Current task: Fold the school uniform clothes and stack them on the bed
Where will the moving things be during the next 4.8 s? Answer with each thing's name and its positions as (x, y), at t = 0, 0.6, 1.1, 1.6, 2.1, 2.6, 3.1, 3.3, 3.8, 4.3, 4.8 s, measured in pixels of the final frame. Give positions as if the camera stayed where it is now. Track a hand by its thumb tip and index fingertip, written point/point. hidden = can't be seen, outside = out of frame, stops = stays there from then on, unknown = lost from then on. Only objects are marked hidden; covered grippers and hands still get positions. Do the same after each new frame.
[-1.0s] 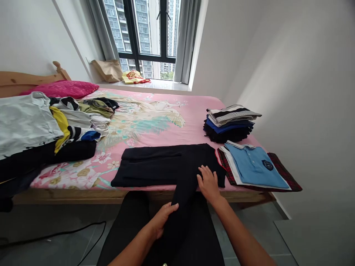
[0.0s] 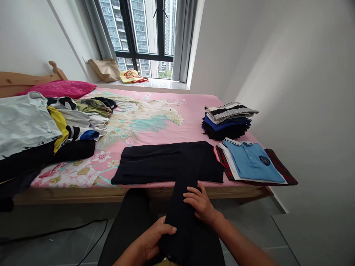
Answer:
left hand: (176, 231)/(178, 223) (170, 239)/(164, 195) (165, 206)/(170, 187) (170, 199)/(179, 194) (133, 147)/(133, 149) (145, 152)/(145, 148) (182, 171)/(185, 159) (182, 168)/(184, 160) (143, 155)/(143, 150) (131, 163)/(128, 163) (125, 163)/(125, 161)
right hand: (196, 205)/(185, 200) (187, 203)/(177, 199) (178, 190)/(173, 186) (179, 216)/(179, 216) (198, 178)/(199, 179) (196, 148)/(194, 148) (190, 145)/(192, 147) (191, 142)/(190, 143) (175, 159)/(175, 153) (181, 157)/(182, 150) (181, 160)/(181, 154)

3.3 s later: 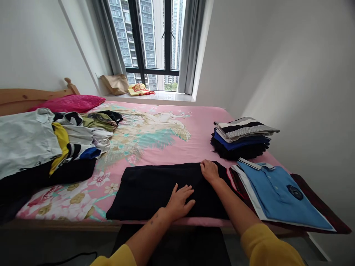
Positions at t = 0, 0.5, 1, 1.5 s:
left hand: (192, 200)/(195, 189) (147, 179)/(146, 173) (133, 190)/(129, 190) (125, 189)/(126, 186)
right hand: (202, 164)/(201, 165) (183, 185)/(183, 176) (191, 184)/(192, 174) (191, 190)/(191, 181)

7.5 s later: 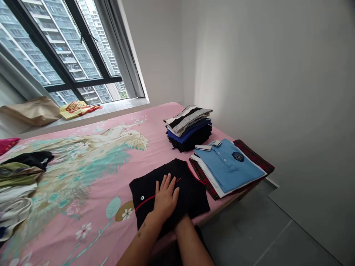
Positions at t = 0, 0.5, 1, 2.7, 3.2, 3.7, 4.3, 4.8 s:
navy cardigan with red trim: (168, 194) (171, 193) (170, 196) (167, 201) (154, 191) (130, 219) (134, 218) (132, 224)

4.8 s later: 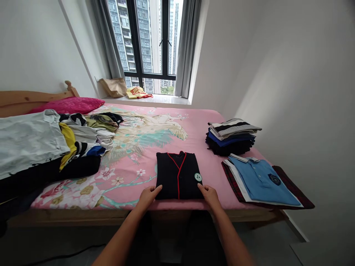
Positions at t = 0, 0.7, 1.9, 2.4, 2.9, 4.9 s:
navy cardigan with red trim: (179, 176) (179, 178) hidden (179, 177) (179, 176) (270, 168)
right hand: (198, 183)/(203, 193) (198, 190)/(200, 198) (207, 188)/(211, 184) (203, 193)/(201, 192) (196, 183)/(197, 180) unknown

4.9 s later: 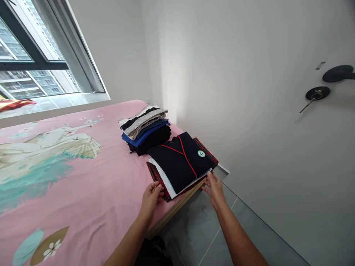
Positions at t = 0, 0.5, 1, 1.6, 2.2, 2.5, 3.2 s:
navy cardigan with red trim: (182, 159) (182, 161) (181, 164) (173, 176) hidden hidden hidden
left hand: (163, 184)/(159, 182) (79, 251)/(79, 243) (64, 259)/(67, 252) outside/(57, 254) outside outside outside

